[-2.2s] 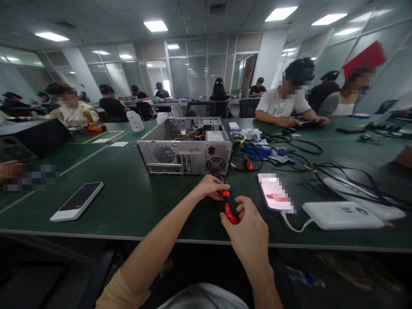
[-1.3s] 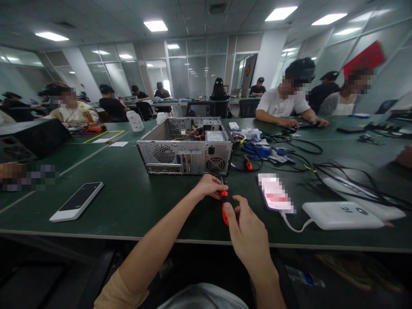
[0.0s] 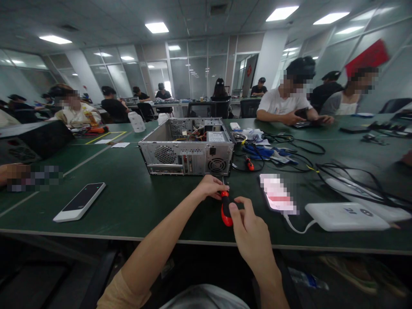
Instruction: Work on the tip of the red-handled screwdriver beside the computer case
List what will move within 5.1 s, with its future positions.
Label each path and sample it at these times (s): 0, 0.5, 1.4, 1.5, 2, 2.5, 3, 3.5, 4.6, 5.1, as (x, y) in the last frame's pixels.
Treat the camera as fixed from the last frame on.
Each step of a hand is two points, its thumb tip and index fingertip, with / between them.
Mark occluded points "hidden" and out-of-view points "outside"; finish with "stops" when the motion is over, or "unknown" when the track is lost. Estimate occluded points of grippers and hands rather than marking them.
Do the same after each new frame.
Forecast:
right hand: (231, 205)/(233, 203) (223, 209)/(235, 207) (229, 219)/(223, 207) (226, 216)/(224, 202) (230, 208)/(233, 201) (225, 212)/(232, 202) (225, 208)/(233, 202) (228, 206)/(233, 202) (224, 213)/(228, 207) (223, 208)/(227, 202)

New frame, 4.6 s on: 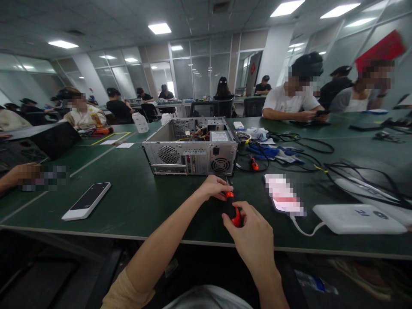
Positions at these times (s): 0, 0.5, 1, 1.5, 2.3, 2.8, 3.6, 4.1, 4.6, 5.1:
right hand: (228, 214)/(232, 208) (227, 208)/(231, 202) (227, 211)/(235, 202) (223, 206)/(229, 200) (228, 205)/(231, 195) (226, 208)/(234, 196) (225, 208)/(235, 196) (229, 207)/(236, 192) (228, 208)/(231, 196) (228, 208)/(234, 196)

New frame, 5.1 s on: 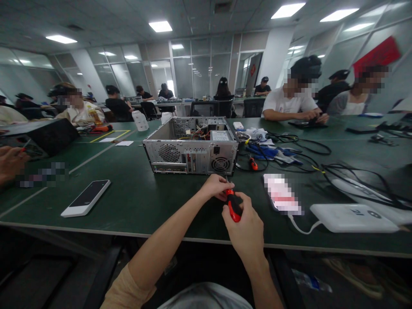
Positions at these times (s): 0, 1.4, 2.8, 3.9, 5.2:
right hand: (228, 206)/(234, 195) (228, 202)/(231, 195) (230, 208)/(235, 202) (229, 208)/(233, 202) (228, 210)/(226, 200)

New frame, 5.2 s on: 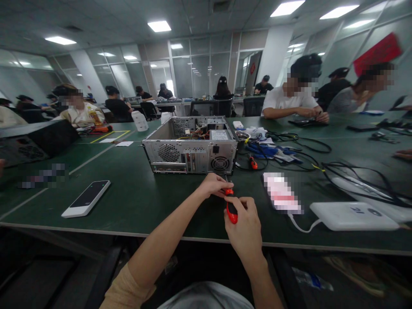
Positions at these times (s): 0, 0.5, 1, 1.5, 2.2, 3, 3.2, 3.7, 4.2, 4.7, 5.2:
right hand: (228, 209)/(226, 199) (225, 206)/(230, 196) (222, 206)/(228, 194) (225, 208)/(231, 201) (234, 218)/(221, 202) (230, 213)/(228, 202) (229, 215)/(224, 200) (223, 207)/(232, 197) (224, 209)/(227, 199) (227, 208)/(232, 199) (237, 216)/(226, 203)

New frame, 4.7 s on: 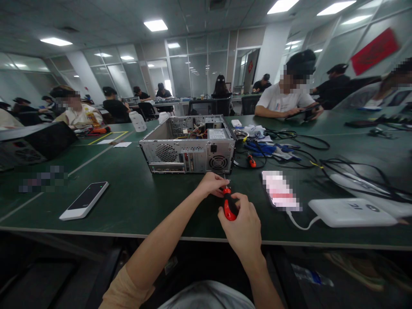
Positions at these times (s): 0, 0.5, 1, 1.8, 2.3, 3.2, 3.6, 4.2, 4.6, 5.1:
red and black screwdriver: (228, 200) (231, 200) (229, 202) (231, 200) (233, 200) (230, 198) (229, 200) (231, 200) (237, 200) (252, 198)
left hand: (230, 181)/(228, 184) (231, 182)/(229, 183) (229, 183)/(228, 184) (229, 181)/(228, 183) (225, 180)/(226, 183) (229, 182)/(227, 182) (228, 181)/(226, 182) (228, 181)/(226, 182) (222, 175)/(222, 180) (228, 179)/(230, 175)
right hand: (225, 207)/(230, 197) (235, 215)/(225, 202) (222, 208)/(229, 197) (227, 204)/(231, 199) (231, 202)/(233, 199) (232, 200)/(233, 196) (222, 206)/(228, 194) (226, 205)/(229, 195) (234, 205)/(237, 196) (248, 202)/(251, 195)

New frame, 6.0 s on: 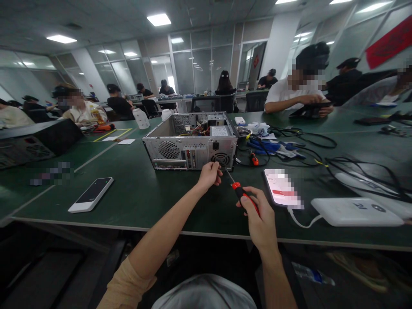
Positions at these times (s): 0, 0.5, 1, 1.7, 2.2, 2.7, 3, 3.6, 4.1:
red and black screwdriver: (239, 191) (238, 191) (236, 190) (234, 189) (231, 192) (219, 179) (218, 176) stops
left hand: (217, 163)/(221, 167) (218, 163)/(221, 162) (217, 161)/(220, 160) (215, 158)/(218, 157) (214, 155)/(217, 154) (216, 152)/(216, 145) stops
right hand: (243, 196)/(243, 191) (245, 196)/(242, 190) (243, 197)/(240, 190) (241, 198)/(239, 189) (229, 202)/(239, 192) (218, 185)/(223, 183) (217, 180)/(222, 180) (216, 178)/(220, 177) (216, 176)/(220, 176)

